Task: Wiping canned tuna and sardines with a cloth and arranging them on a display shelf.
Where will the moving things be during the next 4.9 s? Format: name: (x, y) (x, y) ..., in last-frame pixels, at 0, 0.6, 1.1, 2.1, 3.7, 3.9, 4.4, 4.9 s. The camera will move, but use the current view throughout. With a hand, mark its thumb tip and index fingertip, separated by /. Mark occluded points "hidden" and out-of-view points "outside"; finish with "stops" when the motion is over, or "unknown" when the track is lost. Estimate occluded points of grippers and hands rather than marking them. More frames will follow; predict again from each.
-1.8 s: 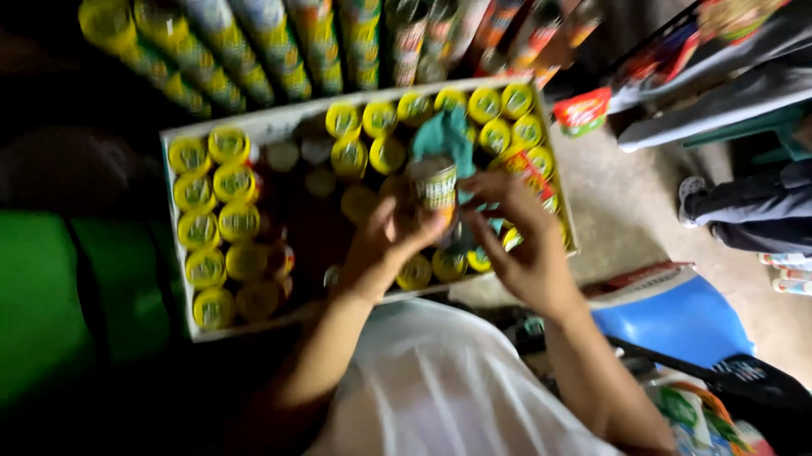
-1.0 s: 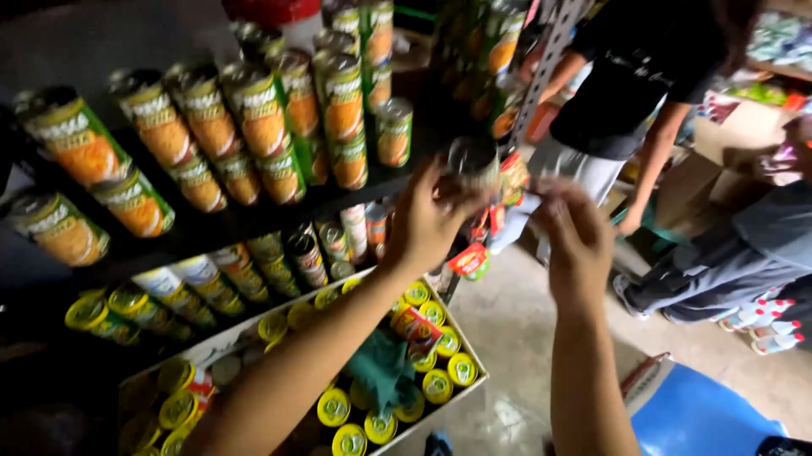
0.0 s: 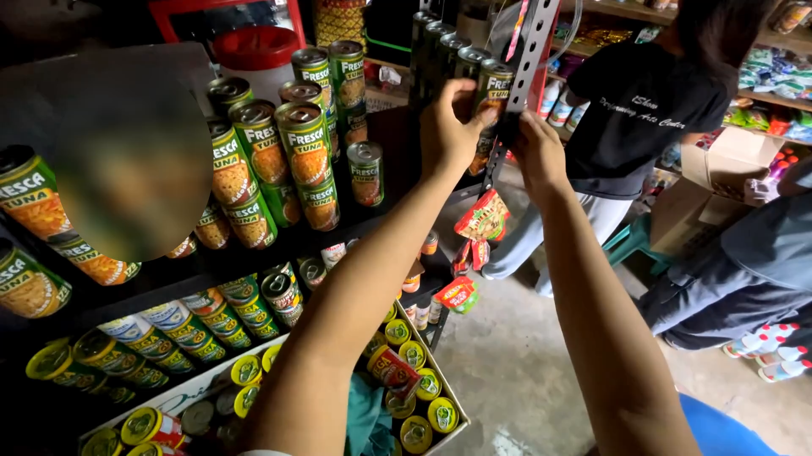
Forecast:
green Fresca tuna can: hidden hidden hidden hidden outside outside outside (280, 453)
teal cloth: (365, 415) (365, 415) (365, 415) (365, 415) hidden (287, 392) (286, 431) (294, 414)
left hand: (495, 110)/(474, 88) (488, 133)/(472, 115) (484, 129)/(471, 110) outside/(222, 448) outside outside/(189, 454) (240, 440)/(276, 404) (237, 444)/(264, 426)
right hand: (529, 116)/(519, 108) (536, 101)/(502, 102) (532, 105)/(502, 110) (394, 322)/(390, 313) unknown

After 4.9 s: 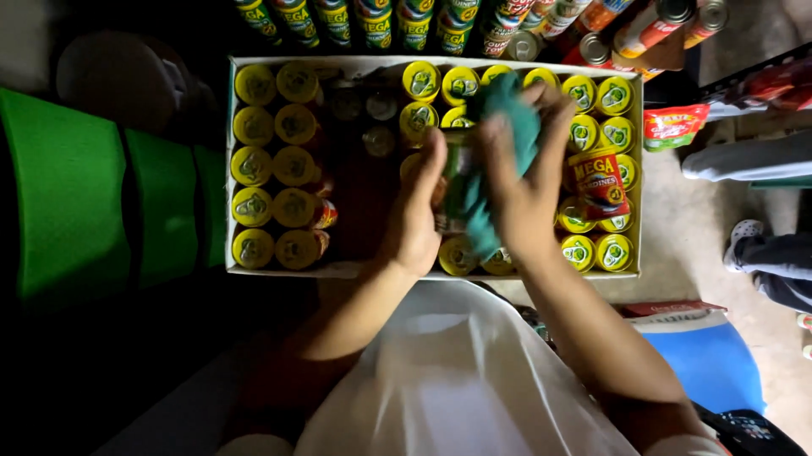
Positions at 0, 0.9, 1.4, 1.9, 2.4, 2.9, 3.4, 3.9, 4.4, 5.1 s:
green Fresca tuna can: (457, 177) (456, 162) (436, 159) (428, 132) (426, 133) (453, 163) (431, 191) (435, 182) (415, 154) (427, 158)
teal cloth: (497, 152) (499, 153) (478, 181) (469, 179) (470, 192) (523, 209) (472, 200) (476, 202) (537, 167) (533, 179)
left hand: (428, 140)/(444, 137) (414, 131)/(446, 110) (398, 128)/(444, 120) (401, 125)/(432, 117) (407, 132)/(427, 116) (453, 186)/(440, 128) (438, 189)/(455, 145) (430, 185)/(442, 147) (438, 181)/(407, 122) (428, 174)/(418, 126)
right hand: (473, 141)/(509, 118) (488, 140)/(529, 114) (468, 167)/(495, 144) (469, 213)/(480, 173) (478, 219)/(483, 178) (511, 212)/(533, 177) (476, 241)/(475, 201) (485, 234)/(477, 188) (510, 194)/(533, 150) (461, 216)/(466, 182)

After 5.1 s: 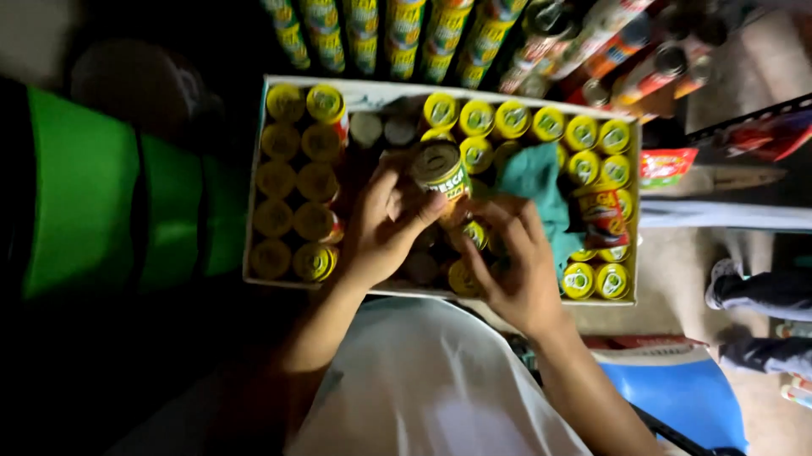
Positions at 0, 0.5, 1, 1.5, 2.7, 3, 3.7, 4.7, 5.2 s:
green Fresca tuna can: (441, 181) outside outside outside hidden hidden hidden hidden hidden
green Fresca tuna can: hidden hidden hidden hidden (396, 157) (388, 164) (429, 192) (521, 227) (591, 314)
teal cloth: (540, 196) (540, 196) (540, 196) (540, 196) (526, 173) (530, 166) (496, 169) (547, 289) (610, 389)
left hand: (442, 197)/(433, 149) outside outside outside (385, 165)/(389, 114) (391, 148)/(356, 141) (401, 157)/(442, 156) (496, 216)/(535, 235) (572, 295)/(594, 281)
right hand: (470, 238)/(478, 207) outside outside outside (488, 227)/(502, 181) (494, 222)/(507, 177) (483, 226)/(489, 186) (511, 329)/(544, 299) (580, 391)/(632, 388)

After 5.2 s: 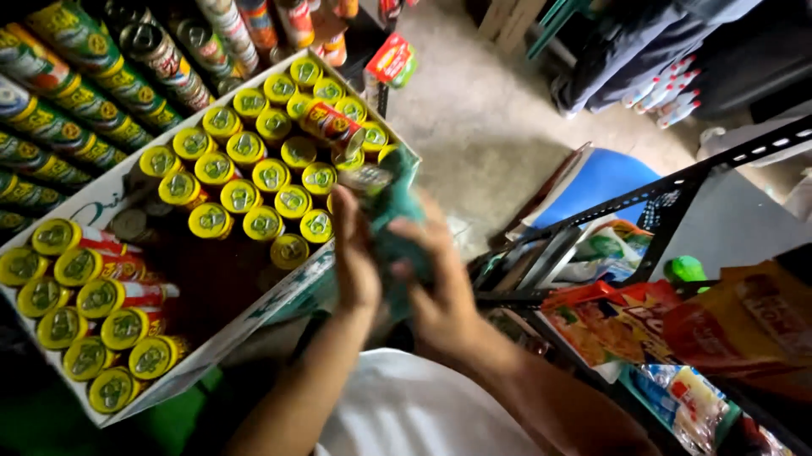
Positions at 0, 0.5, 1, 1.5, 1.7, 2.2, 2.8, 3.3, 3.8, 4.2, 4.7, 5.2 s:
green Fresca tuna can: (365, 193) (426, 111) (326, 51) outside outside outside outside outside outside outside outside outside
teal cloth: (400, 228) (450, 134) (336, 25) outside outside outside outside outside outside outside outside outside
left hand: (342, 196)/(369, 169) (399, 94)/(420, 89) (301, 22)/(332, 22) outside outside outside outside outside outside outside outside outside
right hand: (399, 251)/(403, 212) (433, 168)/(455, 125) (323, 71)/(335, 28) outside outside outside outside outside outside outside outside outside

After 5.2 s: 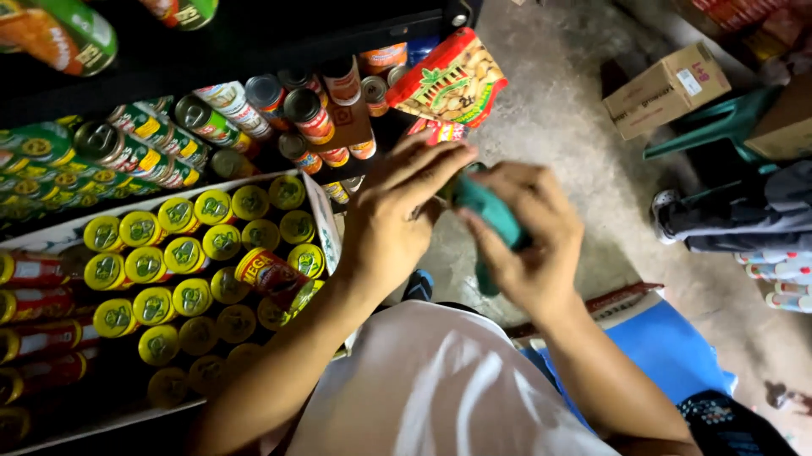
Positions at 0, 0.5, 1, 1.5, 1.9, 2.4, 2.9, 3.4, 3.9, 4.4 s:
green Fresca tuna can: (459, 185) (275, 180) outside (18, 238) outside outside (41, 86) outside outside outside
teal cloth: (490, 222) (424, 244) (193, 253) (169, 243) stops
left hand: (428, 195)/(464, 142) (314, 201)/(250, 138) (17, 278)/outside outside/(4, 227) outside outside outside (16, 111)/outside (15, 101)/outside (44, 94)/outside
right hand: (462, 219)/(474, 183) (395, 231)/(390, 201) (160, 281)/(129, 253) (70, 271)/(19, 200) (21, 274)/outside outside (61, 147)/(34, 32) (6, 87)/outside (35, 72)/outside (22, 73)/outside

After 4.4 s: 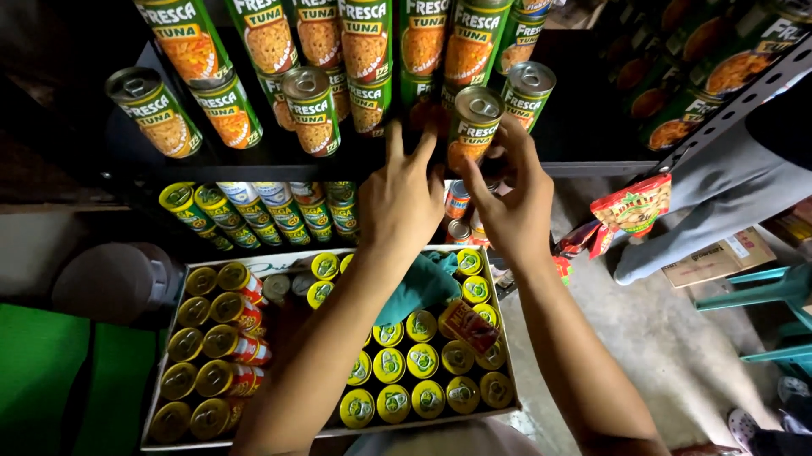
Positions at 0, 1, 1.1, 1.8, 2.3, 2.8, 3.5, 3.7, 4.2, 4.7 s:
green Fresca tuna can: (473, 129) (456, 140) (450, 146) hidden hidden (480, 165) stops
green Fresca tuna can: (275, 288) hidden hidden hidden hidden (315, 337) (301, 344) (311, 364) (351, 369) (350, 349)
teal cloth: (421, 286) (421, 286) (421, 286) (421, 286) (405, 297) (427, 280) (352, 329) (321, 347) (377, 338) (381, 306)
left hand: (436, 177)/(430, 124) (350, 258)/(340, 220) (317, 282)/(311, 250) (303, 298)/(303, 293) (294, 311)/(292, 305) (306, 314)/(310, 282) (302, 311)/(322, 291) (313, 314)/(329, 318) (333, 333)/(372, 318) (335, 325)/(373, 306)
right hand: (464, 164)/(500, 113) (453, 166)/(470, 140) (455, 168)/(473, 146) (424, 321)/(415, 271) (415, 328)/(412, 293) (436, 302)/(437, 277) (332, 336)/(360, 320) (295, 364)/(305, 341) (328, 358)/(357, 317) (353, 323)/(372, 294)

